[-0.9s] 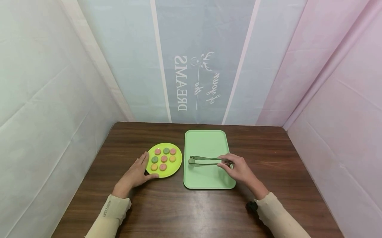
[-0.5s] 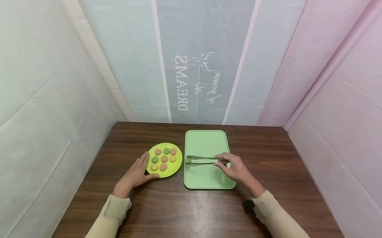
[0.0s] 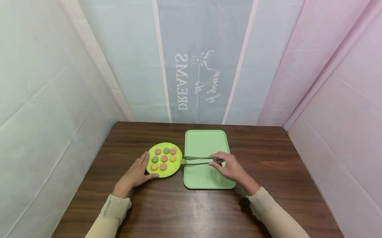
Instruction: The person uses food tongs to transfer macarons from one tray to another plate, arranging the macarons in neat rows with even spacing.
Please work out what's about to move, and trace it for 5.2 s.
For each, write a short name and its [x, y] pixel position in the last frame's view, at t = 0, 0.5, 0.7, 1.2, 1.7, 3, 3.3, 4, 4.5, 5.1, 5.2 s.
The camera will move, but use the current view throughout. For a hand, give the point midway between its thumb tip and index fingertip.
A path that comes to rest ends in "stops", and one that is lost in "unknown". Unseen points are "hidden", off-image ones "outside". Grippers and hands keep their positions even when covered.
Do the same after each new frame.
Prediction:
metal food tongs: [203, 161] [198, 161] [196, 161] [192, 160] [190, 160] [188, 162] [188, 161] [188, 159] [188, 158] [199, 152] [202, 151]
green macaron: [184, 161] [180, 162] [178, 162] [174, 163] [173, 164] stops
right hand: [212, 164] [207, 164] [204, 163] [199, 162] [196, 161] [194, 163] [193, 163] [193, 162] [194, 160] [207, 155] [210, 154]

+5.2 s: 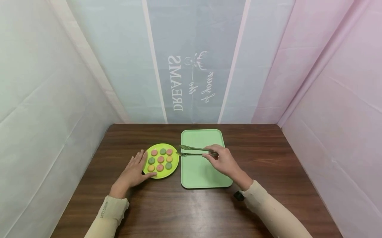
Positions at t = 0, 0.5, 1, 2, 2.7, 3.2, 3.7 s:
metal food tongs: [198, 151] [214, 149] [229, 149] [246, 152] [247, 152] [245, 154] [244, 155]
right hand: [206, 155] [222, 153] [238, 153] [256, 156] [257, 158] [255, 165] [253, 168]

